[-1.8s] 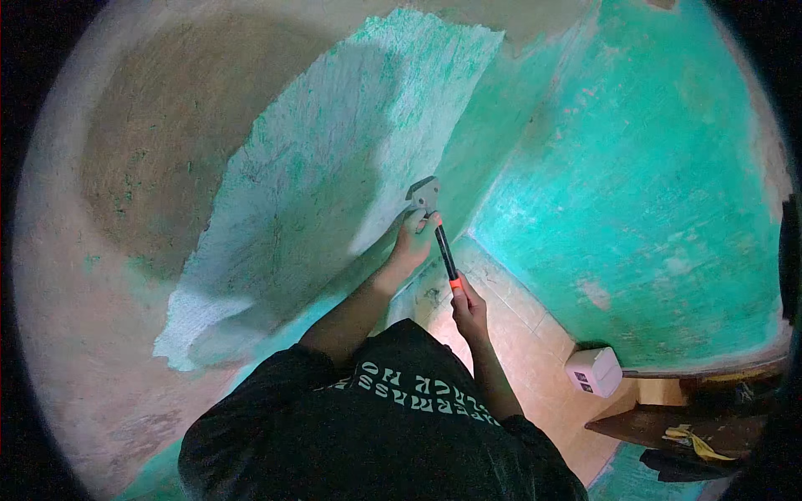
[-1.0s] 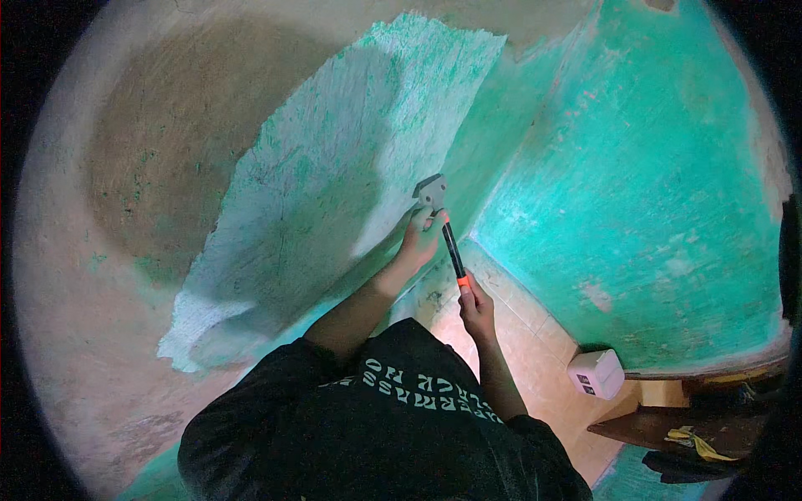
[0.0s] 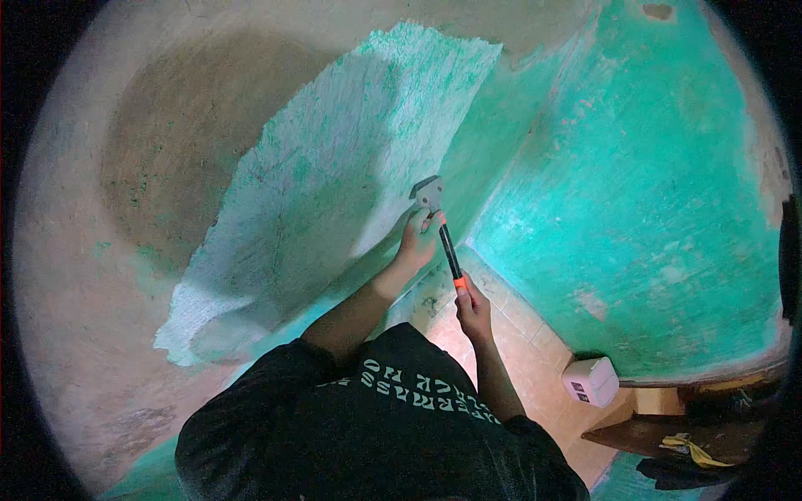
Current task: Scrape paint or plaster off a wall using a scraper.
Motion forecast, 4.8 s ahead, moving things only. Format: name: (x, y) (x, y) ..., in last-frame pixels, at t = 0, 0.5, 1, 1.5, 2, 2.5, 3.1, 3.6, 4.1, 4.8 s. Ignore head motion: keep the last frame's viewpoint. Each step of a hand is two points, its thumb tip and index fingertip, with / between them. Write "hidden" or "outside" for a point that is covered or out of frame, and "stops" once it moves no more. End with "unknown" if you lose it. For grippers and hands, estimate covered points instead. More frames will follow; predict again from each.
orange and black scraper with grey head: (447, 244) (449, 242) (457, 226) (452, 239) (451, 241) (445, 237) (442, 243) (446, 238) (441, 242) (446, 237)
left hand: (442, 215)/(440, 220) (442, 210)/(439, 216) (447, 199)/(445, 205) (443, 210)/(441, 216) (443, 207)/(445, 215) (439, 214)/(440, 214) (437, 215)/(436, 217) (440, 209)/(439, 212) (436, 212)/(436, 216) (441, 204)/(441, 209)

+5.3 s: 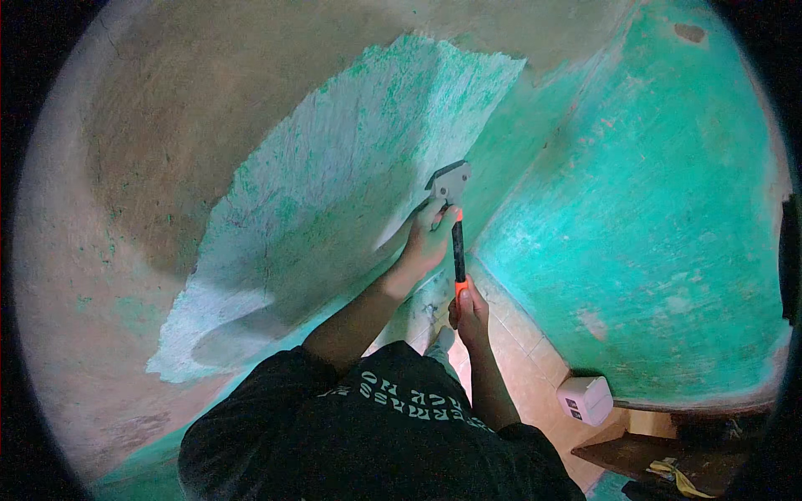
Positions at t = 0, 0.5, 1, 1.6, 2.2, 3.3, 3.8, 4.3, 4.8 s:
orange and black scraper with grey head: (459, 243) (453, 248) (457, 248) (466, 248) (468, 244) (464, 244) (468, 242) stops
left hand: (453, 214)/(452, 219) (447, 217)/(446, 223) (455, 212)/(451, 221) (460, 211)/(460, 216) (460, 208)/(461, 214) (455, 207)/(456, 204) (458, 204)/(460, 206) stops
right hand: (466, 288)/(459, 272) (456, 303)/(457, 285) (459, 311)/(468, 289) (471, 310)/(479, 286) (477, 307)/(480, 286) (474, 307)/(479, 285) (474, 303)/(481, 282) (481, 299)/(487, 277) (483, 299)/(488, 278)

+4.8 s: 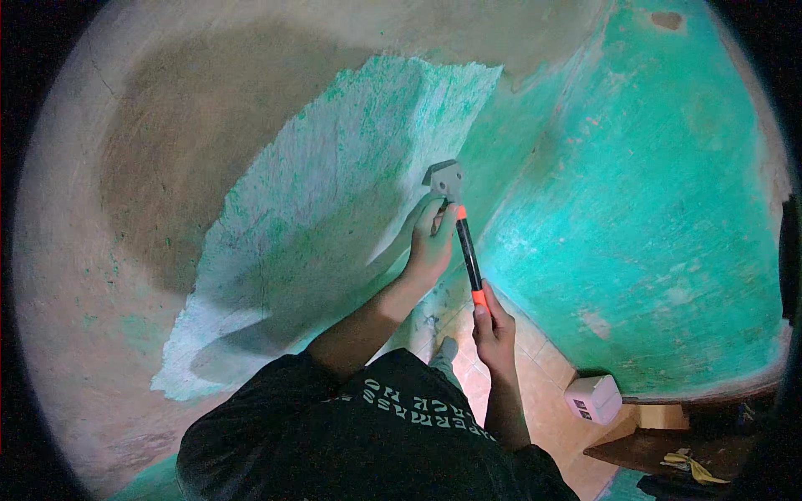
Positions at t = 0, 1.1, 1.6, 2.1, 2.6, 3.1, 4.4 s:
orange and black scraper with grey head: (466, 244) (481, 223) (478, 225) (481, 227) (477, 226) (482, 222) (487, 217)
left hand: (455, 208)/(456, 213) (464, 180)/(467, 179) (463, 184)/(468, 185) (462, 184)/(468, 182) (460, 186)/(467, 186) (461, 177)/(467, 179) (465, 167)/(470, 169)
right hand: (481, 304)/(484, 283) (496, 288)/(499, 264) (491, 291)/(496, 265) (494, 290)/(498, 266) (491, 292)/(496, 267) (494, 286)/(499, 262) (497, 284)/(502, 258)

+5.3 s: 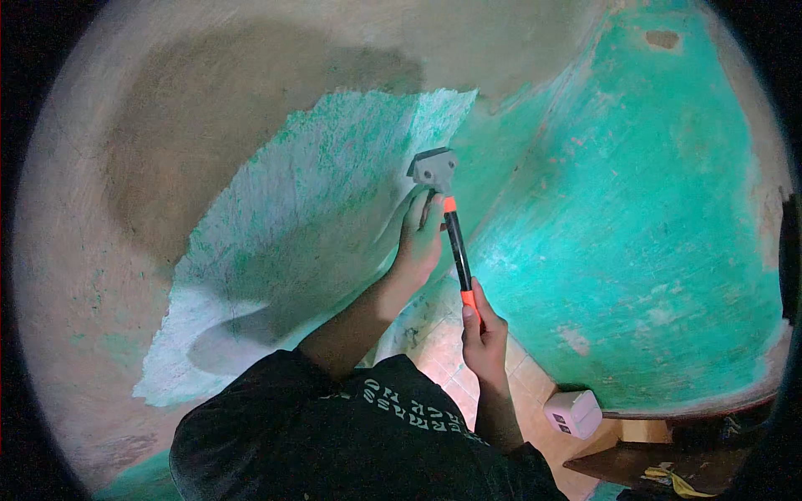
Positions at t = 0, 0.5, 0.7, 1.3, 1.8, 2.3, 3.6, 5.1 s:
orange and black scraper with grey head: (456, 242) (470, 229) (467, 236) (469, 235) (477, 222) (480, 222) (489, 209) (484, 205)
left hand: (440, 192)/(445, 192) (450, 185)/(447, 173) (448, 188)/(451, 182) (452, 183)/(458, 184) (457, 171)/(466, 171) (456, 168)/(465, 166) (463, 156)/(472, 158) (461, 153)/(469, 153)
right hand: (468, 309)/(473, 282) (481, 300)/(485, 276) (479, 304)/(484, 279) (483, 300)/(488, 273) (489, 291)/(494, 264) (492, 289)/(499, 262) (501, 280)/(506, 252) (495, 273)/(502, 244)

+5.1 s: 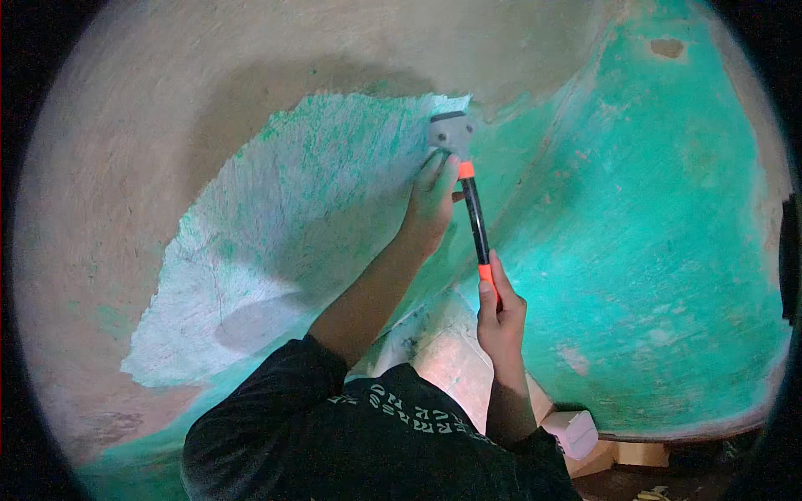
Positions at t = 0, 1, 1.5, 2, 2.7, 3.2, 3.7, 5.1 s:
orange and black scraper with grey head: (475, 214) (475, 213) (467, 239) (449, 264) (439, 262) (448, 240) (459, 226) (468, 229)
left hand: (452, 161)/(461, 162) (453, 164)/(465, 169) (449, 218)/(457, 217) (426, 256)/(432, 256) (417, 259)/(416, 256) (422, 241)/(420, 236) (428, 230)/(424, 223) (430, 231)/(434, 227)
right hand: (484, 283)/(492, 255) (480, 283)/(489, 257) (492, 291)/(491, 265) (492, 290)/(481, 270) (489, 277)/(470, 263) (503, 242)/(483, 229) (518, 228)/(498, 216) (525, 232)/(506, 220)

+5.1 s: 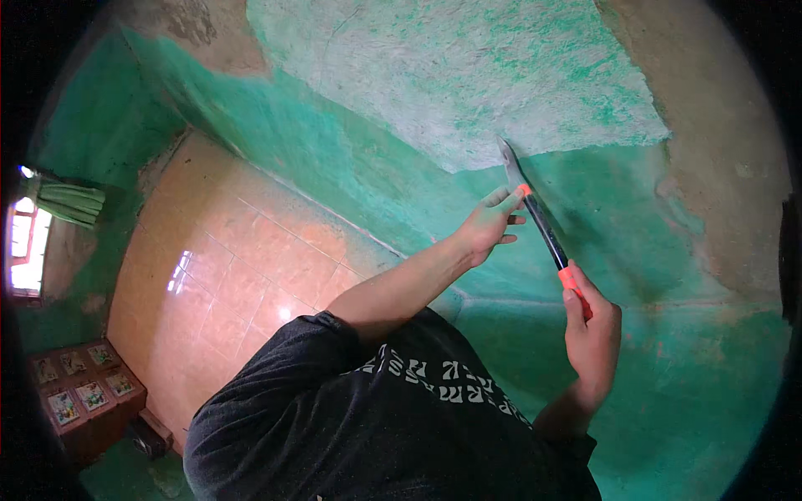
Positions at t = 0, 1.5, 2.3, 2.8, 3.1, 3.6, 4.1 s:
orange and black scraper with grey head: (544, 228) (538, 220) (518, 219) (497, 218) (488, 218) (505, 214) (494, 215)
left hand: (522, 191)/(526, 200) (514, 185)/(520, 193) (495, 185)/(503, 191) (475, 187)/(483, 190) (469, 187)/(477, 192) (485, 188)/(492, 193) (475, 189)/(483, 194)
right hand: (571, 292)/(573, 263) (568, 284)/(568, 258) (546, 278)/(546, 250) (520, 272)/(520, 247) (511, 270)/(510, 247) (535, 271)/(537, 245) (521, 273)/(520, 248)

